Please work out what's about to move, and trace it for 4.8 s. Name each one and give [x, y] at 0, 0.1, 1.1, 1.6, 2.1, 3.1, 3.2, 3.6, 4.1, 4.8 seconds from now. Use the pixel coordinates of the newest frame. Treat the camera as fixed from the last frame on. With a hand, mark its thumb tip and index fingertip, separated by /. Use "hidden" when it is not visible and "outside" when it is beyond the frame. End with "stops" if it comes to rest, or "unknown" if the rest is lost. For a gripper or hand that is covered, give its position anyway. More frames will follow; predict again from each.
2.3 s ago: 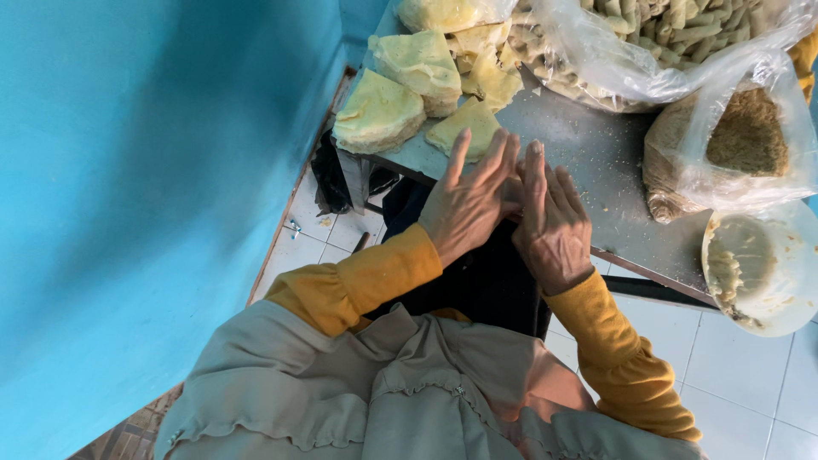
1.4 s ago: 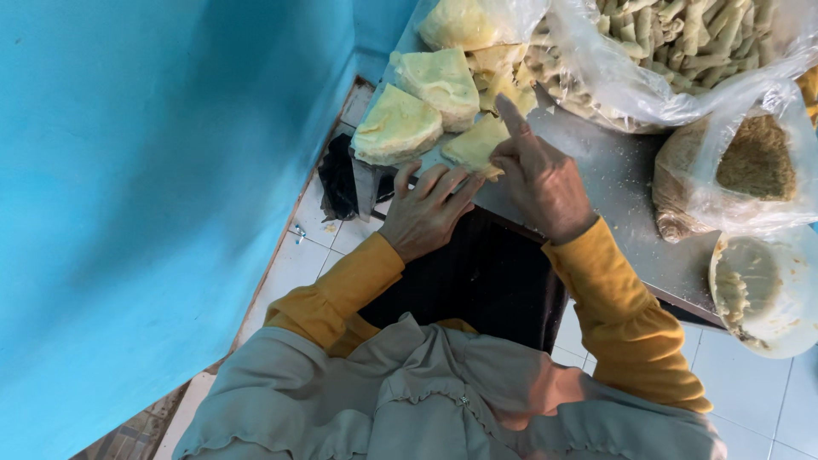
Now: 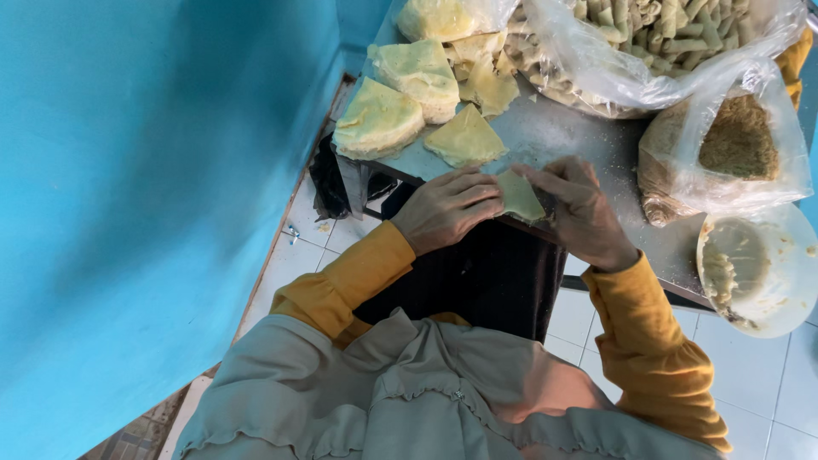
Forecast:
left hand: [491, 214]/[501, 204] [488, 215]/[499, 205] [489, 213]/[494, 198] [485, 211]/[488, 195] [487, 213]/[487, 197] [494, 202]/[489, 195] [491, 203]/[486, 197] [490, 209]/[503, 190] [497, 202]/[508, 189] [511, 178]/[506, 170]
right hand: [531, 202]/[515, 169] [517, 214]/[510, 172] [517, 208]/[517, 167] [646, 204]/[610, 195] [687, 120]/[730, 106] [528, 214]/[540, 186] [530, 208]/[541, 183] [543, 213]/[540, 183] [524, 200]/[561, 139] [526, 185]/[549, 110]

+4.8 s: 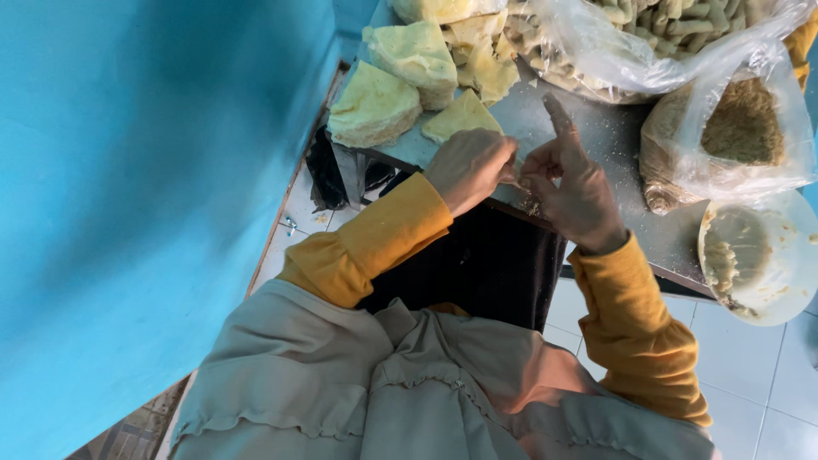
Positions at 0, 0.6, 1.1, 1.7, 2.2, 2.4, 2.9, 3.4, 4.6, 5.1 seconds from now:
pale yellow triangular pastry wrapper: [463, 116] [463, 116] [463, 116] [463, 116] [457, 125] [456, 126] [455, 123] [604, 80] [513, 185] [515, 185]
left hand: [510, 168]/[505, 159] [499, 181]/[503, 167] [498, 194]/[507, 161] [447, 173]/[450, 155] [455, 179]/[464, 158] [456, 179]/[464, 165] [452, 177]/[462, 164] [470, 181]/[475, 145] [476, 211]/[487, 191] [481, 209]/[492, 191]
right hand: [525, 174]/[549, 97] [528, 172]/[543, 110] [530, 202]/[530, 150] [663, 78]/[655, 14] [484, 132]/[493, 64] [475, 136]/[478, 73] [478, 123]/[483, 76] [636, 70]/[669, 37] [680, 284]/[701, 264] [694, 291]/[714, 284]

